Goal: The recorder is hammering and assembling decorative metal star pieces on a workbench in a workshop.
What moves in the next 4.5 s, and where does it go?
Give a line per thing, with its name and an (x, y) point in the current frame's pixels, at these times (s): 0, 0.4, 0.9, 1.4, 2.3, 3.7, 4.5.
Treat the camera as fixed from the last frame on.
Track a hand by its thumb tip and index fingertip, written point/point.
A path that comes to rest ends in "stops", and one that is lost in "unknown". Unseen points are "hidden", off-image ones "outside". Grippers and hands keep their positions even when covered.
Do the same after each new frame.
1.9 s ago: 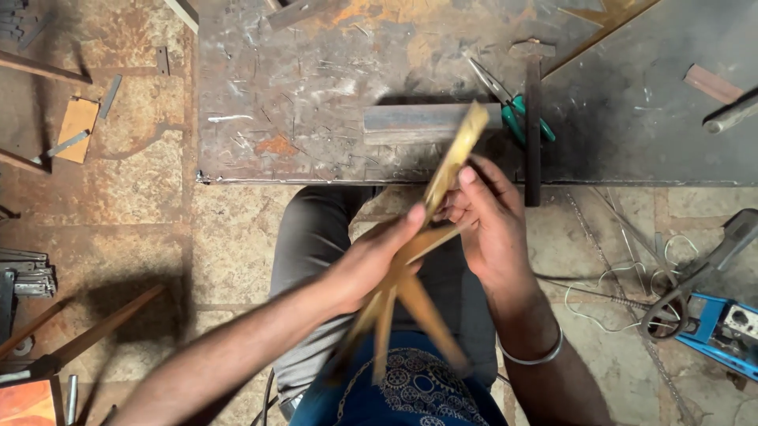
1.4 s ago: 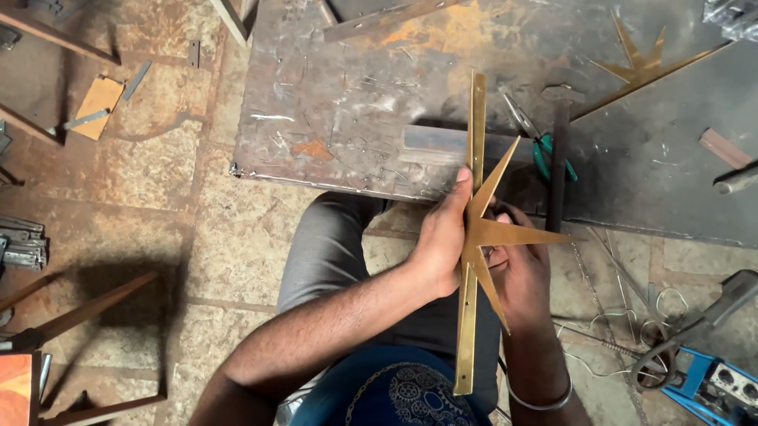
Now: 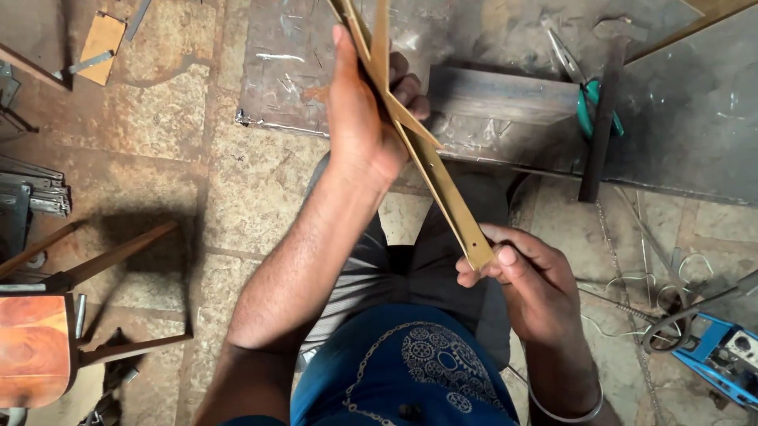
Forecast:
brass half-star piece: (388, 101) (369, 101) (271, 124) (231, 137) (241, 124) (238, 134) (332, 118)
left hand: (333, 33)/(379, 62) (309, 26)/(350, 59) (215, 72)/(253, 90) (202, 110)/(227, 111) (212, 96)/(242, 100) (206, 103)/(235, 110) (293, 64)/(328, 82)
right hand: (510, 251)/(483, 229) (488, 247)/(468, 223) (481, 62)/(467, 55) outside outside outside (449, 196)/(447, 189)

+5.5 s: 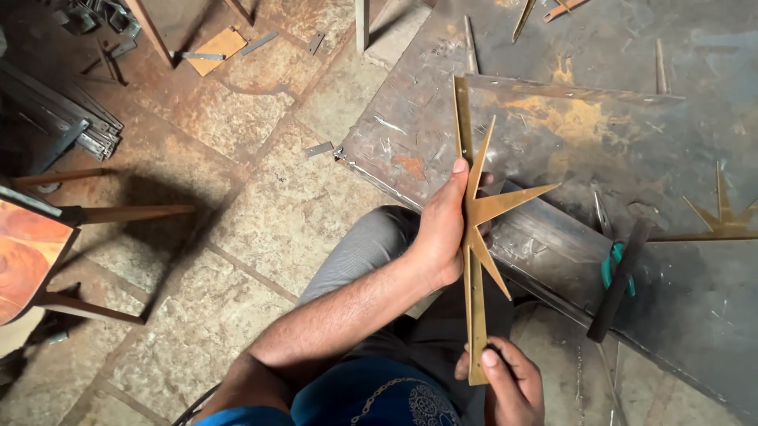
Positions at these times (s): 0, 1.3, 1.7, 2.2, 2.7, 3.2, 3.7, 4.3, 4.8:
brass half-star piece: (476, 213) (529, 176) (517, 188) (547, 206) (544, 200) (551, 197) (457, 218) (449, 190) (468, 159)
left hand: (458, 161)/(489, 184) (501, 130)/(540, 151) (499, 141)/(524, 150) (525, 152)/(556, 166) (519, 146)/(547, 155) (525, 140)/(550, 159) (489, 194)/(503, 185) (488, 207)/(487, 193) (499, 182)/(499, 174)
right hand: (489, 352)/(470, 346) (601, 390)/(545, 380) (569, 372)/(513, 365) (561, 123)/(576, 73) (527, 111)/(520, 64) (536, 111)/(535, 53) (566, 190)/(589, 130) (546, 243)/(559, 206) (535, 223)/(560, 203)

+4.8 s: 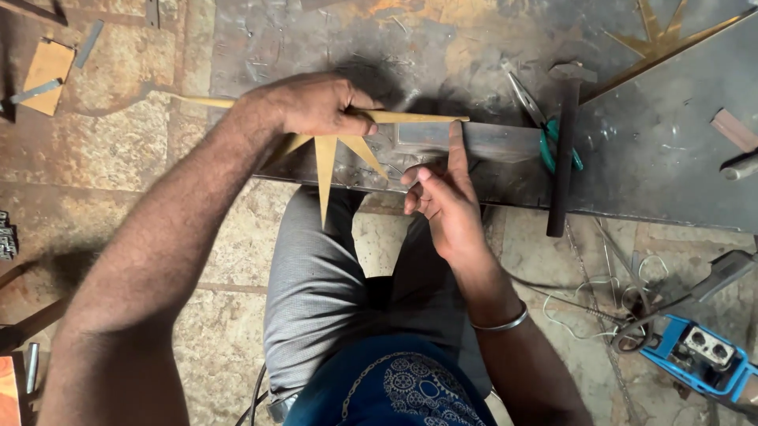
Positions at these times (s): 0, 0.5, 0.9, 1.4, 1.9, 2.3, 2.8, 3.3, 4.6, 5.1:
brass half-star piece: (328, 128) (330, 130) (327, 131) (324, 135) (323, 137) (323, 137) (324, 136) (322, 138) (347, 109) (341, 117)
hammer: (566, 140) (566, 140) (577, 134) (497, 169) (488, 164) (486, 159) (504, 147) (492, 165) (552, 143) (552, 143)
left hand: (374, 137)/(377, 120) (376, 139)/(378, 119) (381, 133)/(375, 122) (382, 131)/(373, 126) (381, 135)/(371, 126) (378, 135)/(368, 127) (380, 136)/(368, 129) (378, 136)/(365, 131) (288, 43)/(351, 54) (289, 47)/(349, 52)
right hand: (426, 172)/(452, 125) (549, 165)/(573, 148) (572, 170)/(588, 162) (509, 211)/(512, 208) (499, 209)/(510, 188) (502, 206)/(513, 180) (513, 201)/(525, 171) (507, 208)/(517, 180) outside/(467, 314) outside/(456, 330)

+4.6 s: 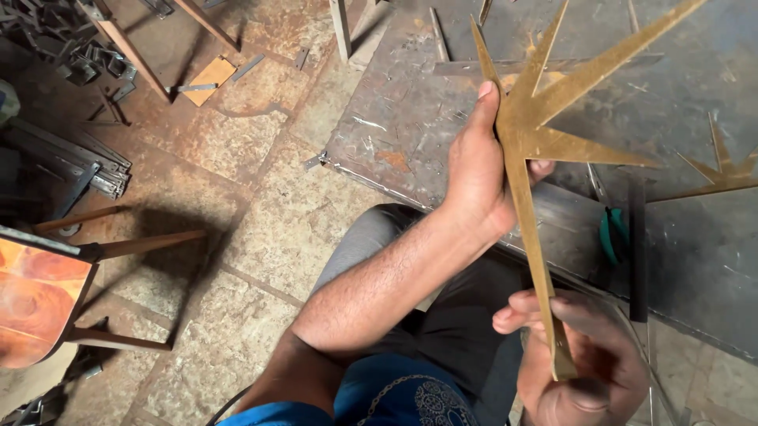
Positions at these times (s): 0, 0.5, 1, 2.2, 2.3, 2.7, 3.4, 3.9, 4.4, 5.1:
brass half-star piece: (521, 128) (520, 129) (524, 139) (470, 165) (468, 201) (493, 208) (473, 130) (520, 100) stops
left hand: (485, 86)/(523, 104) (486, 88)/(523, 102) (489, 90)/(532, 104) (498, 115)/(513, 151) (497, 167)/(504, 204) (361, 125)/(374, 129) (446, 92)/(467, 78) (499, 68)/(528, 69) (501, 73)/(525, 73) (498, 75)/(515, 78)
right hand: (593, 401)/(557, 307) (581, 413)/(547, 313) (604, 418)/(568, 309) (521, 260)/(525, 231) (560, 214)/(563, 183) (618, 203)/(584, 199) (493, 236)/(508, 238) (516, 205)/(540, 211) (526, 199)/(539, 209) (518, 210)/(576, 216)

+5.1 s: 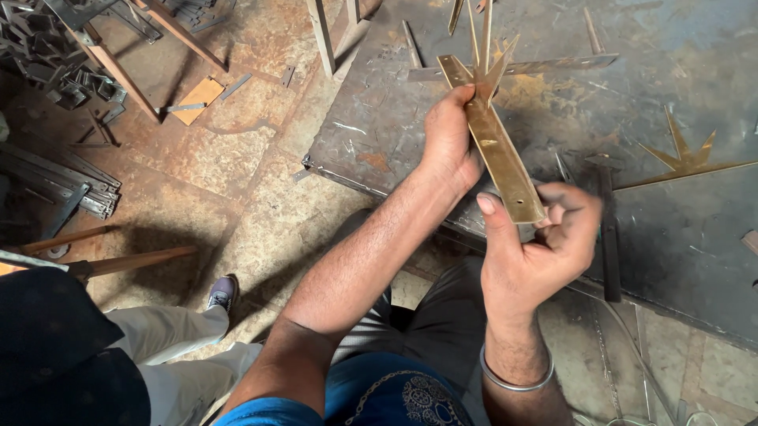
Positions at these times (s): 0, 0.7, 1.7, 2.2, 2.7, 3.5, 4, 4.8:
brass half-star piece: (482, 106) (486, 108) (421, 161) (426, 190) (434, 150) stops
hammer: (609, 225) (609, 225) (609, 225) (609, 225) (609, 225) (625, 203) (616, 201) (544, 192)
left hand: (468, 87)/(483, 90) (471, 91)/(487, 93) (359, 120)/(385, 139) (381, 166)/(398, 159) (403, 121)/(406, 139) (424, 145)/(417, 160) (425, 150)/(411, 162) (477, 156)/(460, 155)
right hand: (486, 195)/(537, 198) (484, 191)/(532, 178) (526, 226)/(534, 207) (540, 212)/(532, 207) (523, 182)/(517, 164) (618, 212)/(640, 201) (613, 213)/(601, 217) (548, 205)/(553, 196)

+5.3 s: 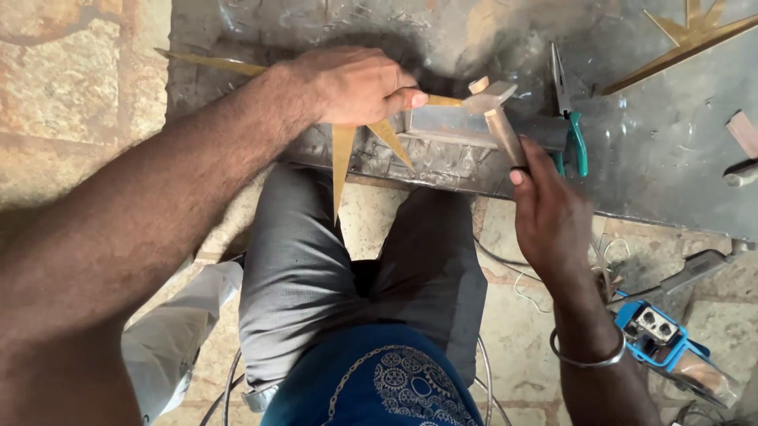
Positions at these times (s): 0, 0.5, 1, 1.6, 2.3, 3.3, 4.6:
brass half-star piece: (348, 104) (347, 104) (347, 103) (347, 101) (345, 100) (410, 94) outside
hammer: (507, 140) (596, 151) (513, 136) (527, 138) (604, 124) (625, 166) (625, 166)
right hand: (522, 169)/(529, 138) (565, 178)/(570, 153) (523, 171)/(535, 140) (534, 174)/(549, 138) (597, 140)/(624, 116) (501, 195)/(481, 199) (493, 222)/(560, 225)

